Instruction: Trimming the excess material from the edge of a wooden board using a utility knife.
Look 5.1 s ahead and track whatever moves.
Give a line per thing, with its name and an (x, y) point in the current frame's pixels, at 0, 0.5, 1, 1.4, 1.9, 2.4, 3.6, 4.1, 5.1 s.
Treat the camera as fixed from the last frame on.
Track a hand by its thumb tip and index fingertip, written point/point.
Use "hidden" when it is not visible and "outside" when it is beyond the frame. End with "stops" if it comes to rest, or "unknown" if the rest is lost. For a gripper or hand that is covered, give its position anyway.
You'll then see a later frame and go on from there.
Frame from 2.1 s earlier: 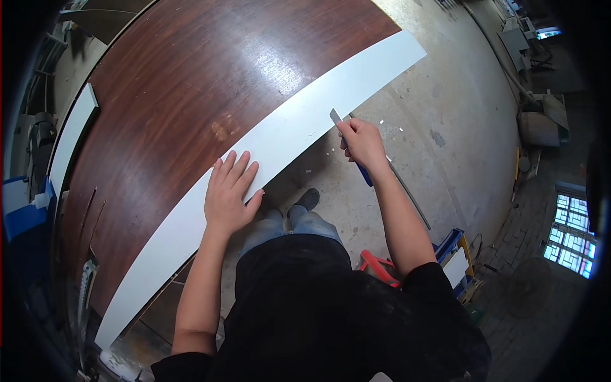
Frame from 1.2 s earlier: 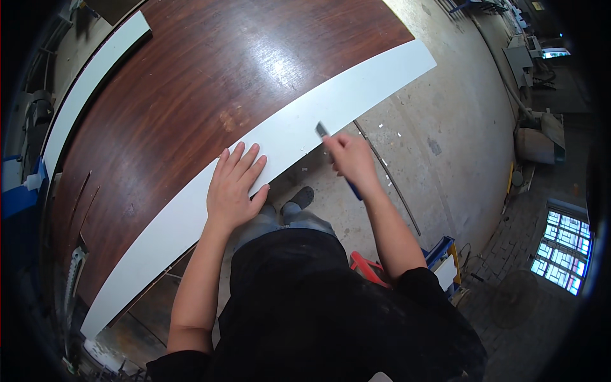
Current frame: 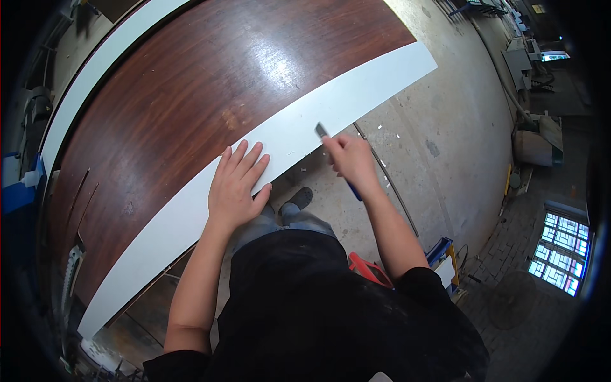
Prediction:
blue-handled utility knife: (340, 161) (326, 170) (339, 162) (322, 172) (313, 179) (315, 178) (382, 251) (433, 128) (429, 95)
left hand: (266, 185)/(267, 156) (265, 186)/(268, 155) (262, 186)/(266, 156) (262, 186)/(266, 157) (261, 185)/(265, 154) (231, 185)/(241, 148) (385, 122)/(399, 90) (353, 136)/(366, 108) (314, 150)/(297, 113)
right hand: (328, 138)/(333, 152) (310, 150)/(319, 159) (314, 147)/(322, 156) (310, 153)/(316, 161) (303, 157)/(311, 167) (291, 163)/(297, 173) (388, 234)/(382, 240) (433, 109)/(427, 122) (420, 79)/(418, 94)

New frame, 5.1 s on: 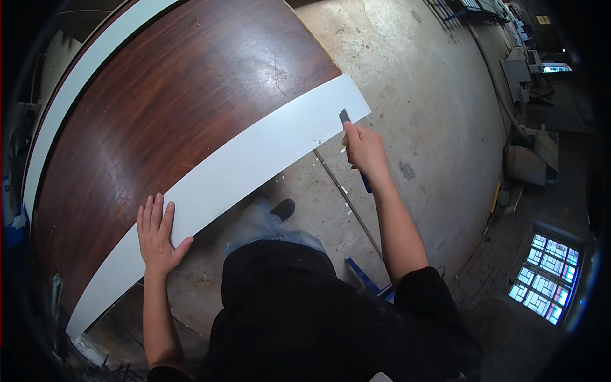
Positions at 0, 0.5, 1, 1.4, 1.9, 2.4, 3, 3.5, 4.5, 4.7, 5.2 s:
blue-handled utility knife: (355, 151) (318, 179) (322, 175) (296, 193) (268, 210) (263, 216) (251, 220) (198, 264) (354, 277) (374, 265) (414, 160)
left hand: (190, 236)/(170, 201) (190, 233)/(170, 199) (193, 234)/(173, 199) (194, 233)/(174, 198) (193, 234)/(174, 199) (189, 236)/(176, 197) (169, 240)/(160, 201) (144, 243)/(132, 207) (308, 178)/(311, 138) (343, 144)/(348, 107) (360, 144)/(355, 107)
right hand: (341, 129)/(340, 148) (311, 150)/(316, 166) (303, 153)/(308, 176) (278, 169)/(287, 184) (256, 186)/(268, 200) (240, 200)/(254, 212) (229, 204)/(241, 220) (184, 250)/(200, 257) (361, 254)/(355, 263) (383, 244)/(376, 251) (410, 147)/(409, 149)

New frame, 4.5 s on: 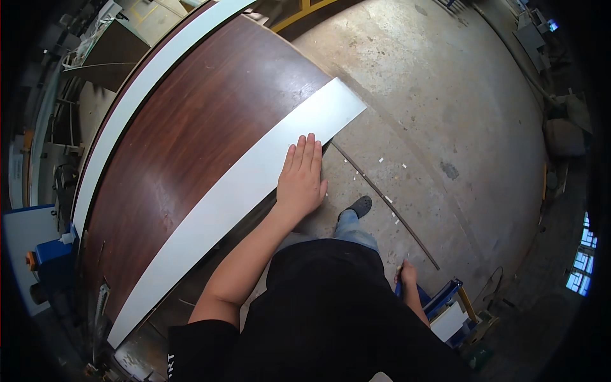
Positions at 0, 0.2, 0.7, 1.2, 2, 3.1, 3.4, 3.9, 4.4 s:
blue-handled utility knife: (400, 284) (421, 269) (444, 151) (436, 77) outside hidden hidden hidden hidden
long white board: (139, 88) (139, 88) (139, 88) (139, 88) (279, 34) outside outside outside outside
left hand: (325, 180)/(317, 141) (355, 143)/(348, 107) (371, 139)/(356, 105) (356, 67)/(339, 63) (268, 3)/(268, 8) (279, 5)/(277, 10) outside/(300, 0) outside outside
right hand: (406, 258)/(400, 269) (428, 246)/(422, 254) (438, 138)/(437, 140) (426, 66)/(427, 68) outside outside outside outside outside

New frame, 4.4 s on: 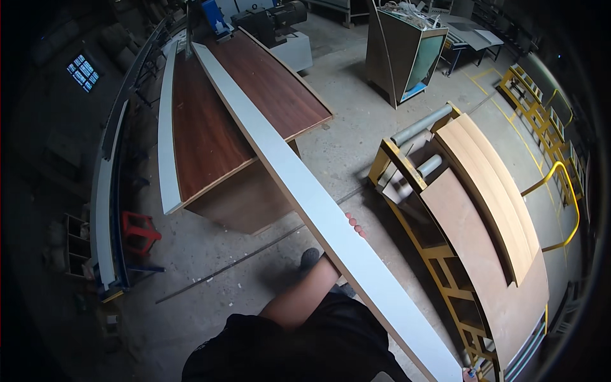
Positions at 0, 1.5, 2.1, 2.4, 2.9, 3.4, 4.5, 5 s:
blue-handled utility knife: hidden outside outside outside (462, 373) hidden (386, 275) (421, 321)
long white board: (320, 210) (366, 223) (382, 262) (366, 226) (351, 204) (335, 183) (275, 155) (280, 180)
left hand: (338, 219)/(346, 217) (335, 244)/(339, 236) (331, 236)/(337, 236) (327, 217)/(341, 218) unknown
right hand: (481, 357)/(474, 354) (457, 367)/(454, 372) (452, 365)/(448, 370) (450, 368)/(447, 371) (487, 355)/(481, 361) (488, 362)/(492, 368) (372, 267)/(385, 256) (419, 314)/(426, 295)

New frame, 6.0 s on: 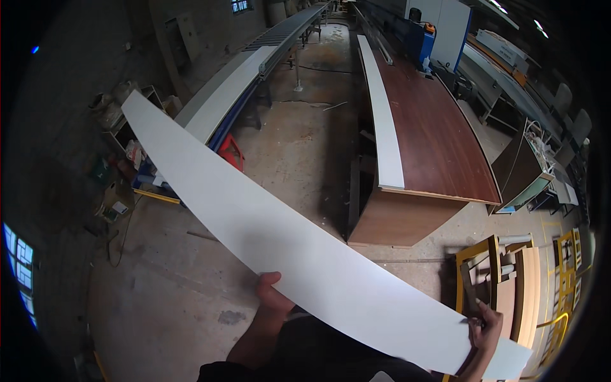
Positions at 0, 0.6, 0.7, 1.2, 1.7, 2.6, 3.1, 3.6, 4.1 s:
blue-handled utility knife: (475, 323) (363, 121) (336, 94) (265, 54) (230, 55) (242, 58) (245, 63) (234, 74) (219, 112)
long white board: (291, 250) (241, 167) (239, 148) (239, 93) (233, 79) (216, 104) (227, 115) (221, 121) (203, 131)
left hand: (275, 276)/(292, 248) (194, 180)/(205, 167) (192, 164)/(201, 155) (191, 116)/(193, 111) (191, 104)/(192, 104) (218, 85)/(217, 87) (229, 91)/(232, 93) (232, 94)/(236, 98) (196, 163)/(199, 166)
right hand: (472, 322)/(481, 302) (358, 126)/(355, 111) (331, 100)/(329, 89) (263, 56)/(259, 53) (229, 56)/(226, 55) (242, 60)/(235, 62) (245, 65)/(239, 66) (232, 78)/(230, 76) (219, 115)/(212, 116)

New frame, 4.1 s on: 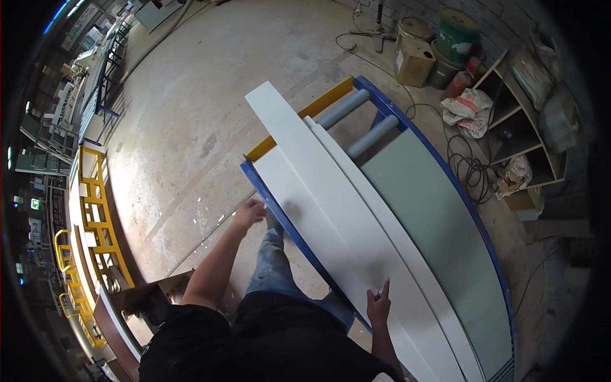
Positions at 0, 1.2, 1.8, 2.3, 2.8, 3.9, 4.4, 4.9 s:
blue-handled utility knife: (379, 296) (277, 185) (305, 171) (293, 166) (228, 270) (134, 317) (134, 329) (143, 344)
long white board: (372, 244) (343, 226) (363, 253) (368, 252) (363, 315) hidden hidden hidden
left hand: (264, 201)/(265, 203) (263, 138)/(267, 135) (279, 128)/(280, 133) (279, 123)/(282, 125) (252, 156)/(262, 153) (174, 380)/outside outside outside
right hand: (369, 292)/(391, 279) (278, 185)/(284, 172) (295, 169)/(317, 159) (286, 166)/(308, 159) (222, 261)/(242, 276) (129, 319)/(136, 320) (130, 329)/(136, 330) (139, 343)/(146, 344)

